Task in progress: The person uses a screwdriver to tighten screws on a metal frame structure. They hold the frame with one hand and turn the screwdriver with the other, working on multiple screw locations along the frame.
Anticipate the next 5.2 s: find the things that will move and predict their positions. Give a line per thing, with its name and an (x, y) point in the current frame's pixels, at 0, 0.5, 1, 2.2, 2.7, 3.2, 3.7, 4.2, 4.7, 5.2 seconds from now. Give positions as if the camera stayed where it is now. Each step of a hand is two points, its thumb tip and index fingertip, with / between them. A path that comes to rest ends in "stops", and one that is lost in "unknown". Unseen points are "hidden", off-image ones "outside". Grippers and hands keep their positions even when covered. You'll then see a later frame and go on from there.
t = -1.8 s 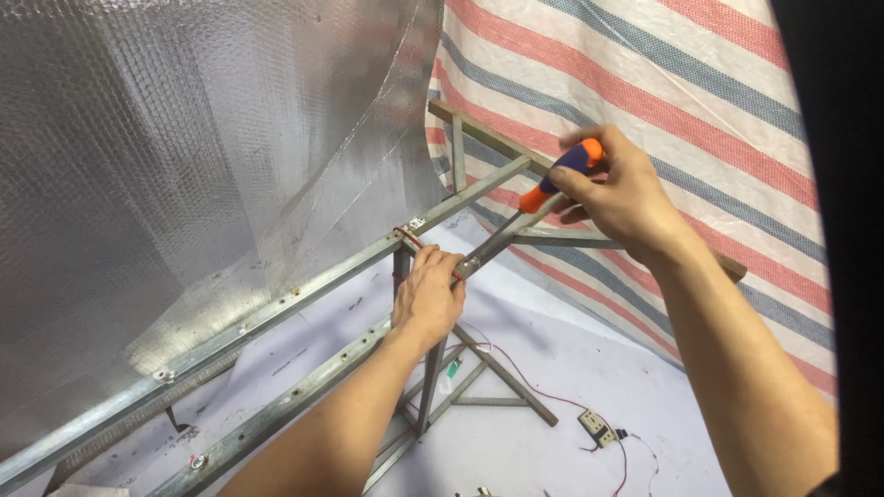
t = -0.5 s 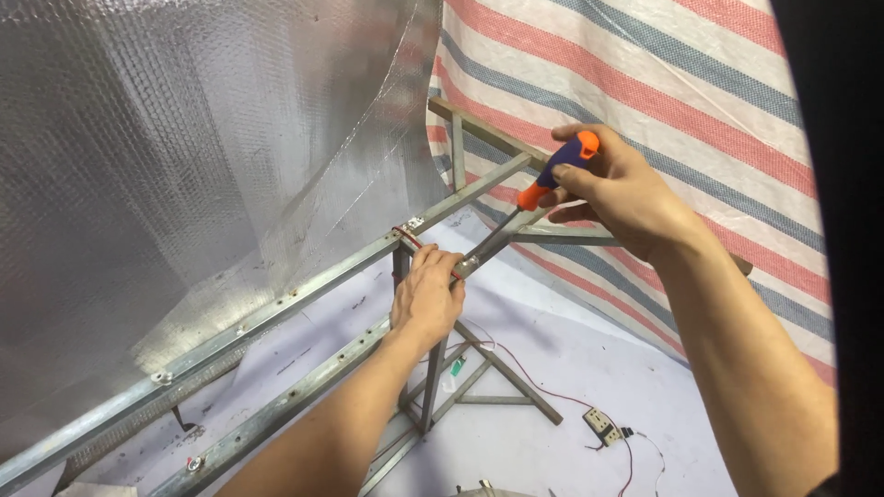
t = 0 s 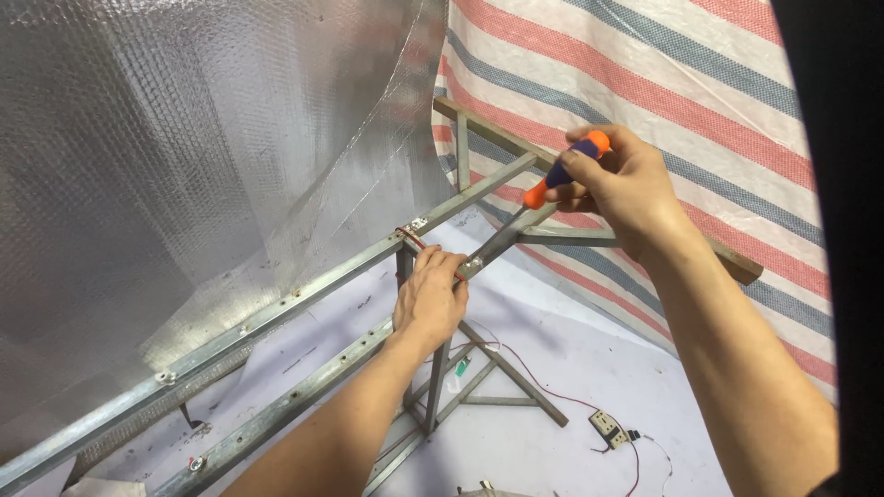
orange and blue screwdriver: (536, 197) (540, 206) (545, 205) (599, 275) (587, 310) (571, 312) (570, 316) (588, 272) (576, 250) (571, 239)
left hand: (461, 286)/(463, 262) (462, 287)/(463, 262) (463, 288)/(465, 263) (465, 267)/(456, 263) (465, 282)/(459, 256) (476, 282)/(458, 263) (475, 275)/(458, 268) (465, 291)/(472, 270) stops
right hand: (567, 152)/(573, 135) (549, 158)/(576, 168) (565, 151)/(588, 161) (613, 281)/(600, 285) (600, 320)/(589, 313) (583, 322)/(572, 317) (581, 326)/(572, 321) (607, 280)/(595, 269) (595, 260)/(588, 244) (580, 248)/(581, 237)

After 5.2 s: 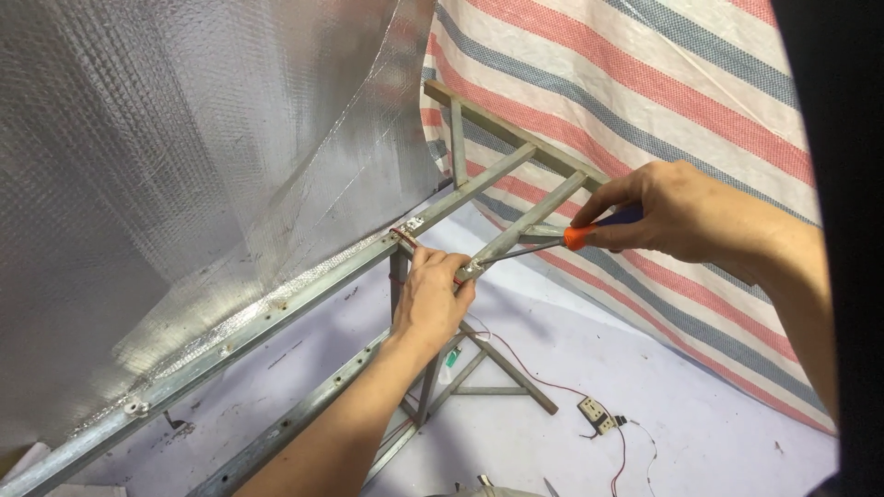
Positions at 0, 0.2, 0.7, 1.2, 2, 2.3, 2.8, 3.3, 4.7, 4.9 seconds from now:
orange and blue screwdriver: (577, 237) (577, 223) (562, 203) (509, 193) (553, 183) (562, 198) (559, 185) (565, 192) (522, 198) (504, 191)
right hand: (587, 248)/(588, 236) (605, 229)/(581, 208) (570, 207)/(569, 193) (522, 179)/(504, 178) (543, 177)/(562, 178) (584, 207)/(577, 190) (591, 188)/(579, 167) (594, 196)/(585, 172) (542, 206)/(543, 191) (513, 198)/(535, 188)

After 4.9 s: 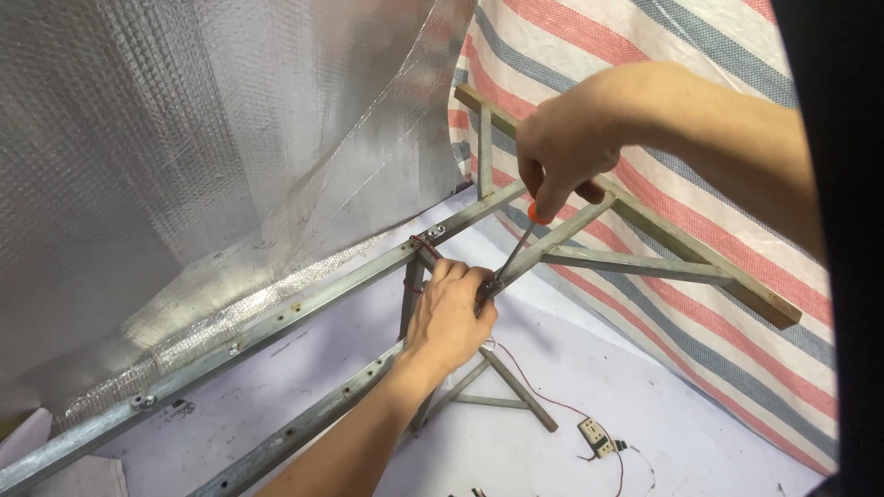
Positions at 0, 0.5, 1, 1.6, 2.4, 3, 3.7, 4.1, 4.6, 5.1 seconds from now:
orange and blue screwdriver: (536, 213) (576, 206) (574, 218) (527, 219) (544, 201) (534, 203) (555, 203) (540, 192) (528, 206) (542, 207)
left hand: (485, 303)/(488, 282) (486, 303)/(491, 281) (483, 298)/(483, 280) (525, 268)/(507, 233) (527, 231)/(528, 234) (522, 230)/(524, 241) (541, 237)/(541, 215) (543, 214)/(549, 208) (540, 213)/(533, 233) (556, 225)/(553, 220)
right hand: (546, 221)/(568, 212) (577, 213)/(605, 216) (594, 224)/(563, 192) (548, 228)/(578, 217) (552, 149)/(560, 158) (551, 166)/(563, 140) (560, 146)/(596, 139) (577, 150)/(551, 102) (528, 156)/(525, 130) (606, 76)/(559, 145)

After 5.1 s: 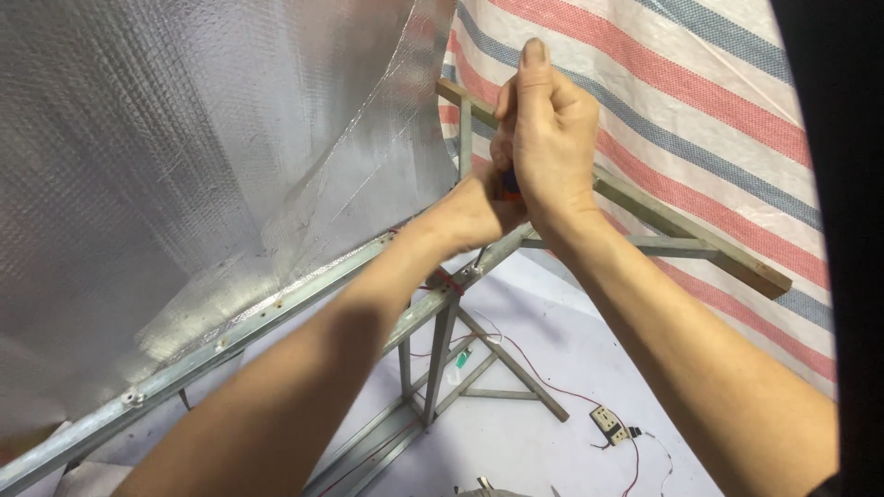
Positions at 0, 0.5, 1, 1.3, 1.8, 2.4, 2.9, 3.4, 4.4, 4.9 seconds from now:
orange and blue screwdriver: (508, 191) (509, 183) (492, 179) (488, 192) (508, 194) (500, 176) (514, 189) (511, 200) (523, 186) (587, 127)
left hand: (531, 209)/(530, 204) (539, 191)/(544, 195) (518, 194)/(515, 170) (493, 210)/(506, 206) (519, 184)/(510, 181) (527, 162)/(528, 188) (518, 214)/(514, 226) (528, 228)/(504, 239) (524, 210)/(520, 196) (308, 375)/(301, 345)
right hand: (537, 51)/(508, 125) (477, 24)/(437, 68) (490, 30)/(487, 95) (463, 52)/(425, 131) (558, 60)/(511, 128) (482, 74)/(472, 77) (512, 55)/(514, 112) (505, 61)/(522, 134) (528, 117)/(550, 93) (639, 4)/outside

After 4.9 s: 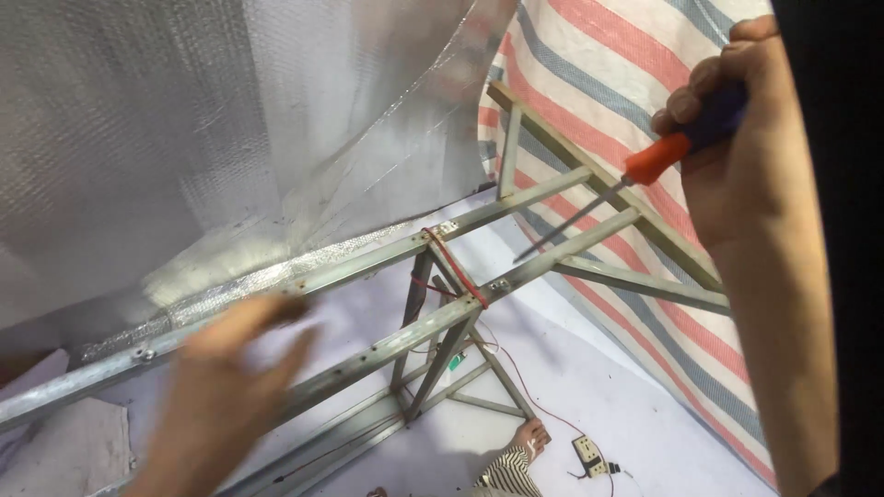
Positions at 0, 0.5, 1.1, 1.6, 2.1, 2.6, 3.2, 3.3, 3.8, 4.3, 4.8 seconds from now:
orange and blue screwdriver: (649, 163) (528, 241) (483, 300) (432, 303) (427, 297) (505, 310) (511, 329) (511, 331) (495, 318) (471, 315) (429, 318)
left hand: (313, 341)/(311, 310) (198, 433)/(200, 421) (137, 442)/(149, 432) (244, 402)/(260, 383) (359, 373)/(367, 355) (352, 377)/(359, 354) (358, 378)/(363, 352) (359, 378)/(364, 352) (357, 380)/(363, 357) stops
right hand: (739, 53)/(743, 35) (557, 136)/(551, 117) (527, 214)/(519, 211) (484, 190)/(475, 202) (469, 178)/(456, 197) (575, 237)/(564, 238) (588, 275)/(585, 274) (588, 277)/(586, 273) (577, 240)/(568, 243) (542, 233)/(533, 234) (480, 204)/(480, 218)

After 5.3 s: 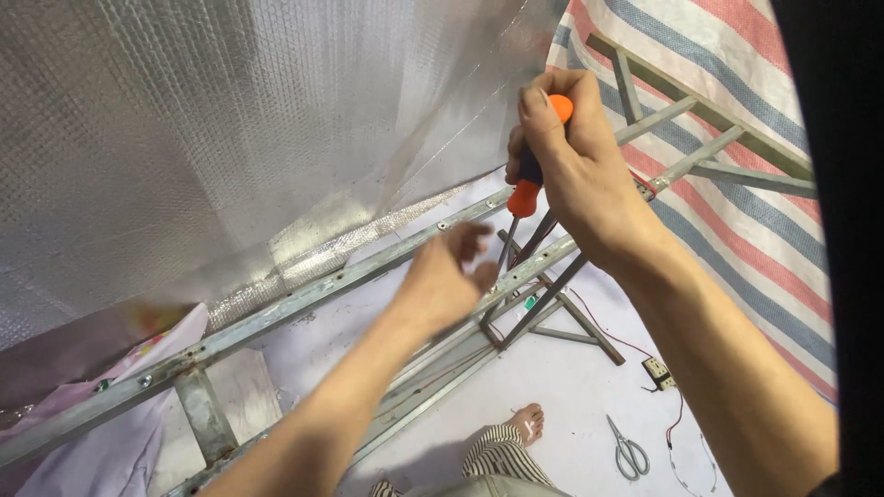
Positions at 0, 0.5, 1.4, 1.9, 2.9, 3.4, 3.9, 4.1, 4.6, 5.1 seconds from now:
orange and blue screwdriver: (524, 200) (535, 198) (527, 196) (539, 199) (531, 203) (543, 200) (549, 205) (550, 200) (546, 201) (530, 201)
left hand: (485, 275)/(487, 232) (539, 225)/(532, 194) (535, 225)/(539, 207) (540, 219)/(552, 216) (550, 215)/(555, 211) (556, 218)/(559, 202) (549, 229)/(550, 228) (556, 221)/(561, 203) (554, 224)/(556, 221) (553, 208)/(534, 218)
right hand: (536, 96)/(528, 101) (551, 121)/(541, 122) (536, 87)/(523, 113) (570, 53)/(575, 132) (561, 70)/(544, 101) (565, 77)/(563, 97) (574, 64)/(580, 148) (582, 60)/(555, 98) (567, 44)/(569, 139) (552, 64)/(526, 103)

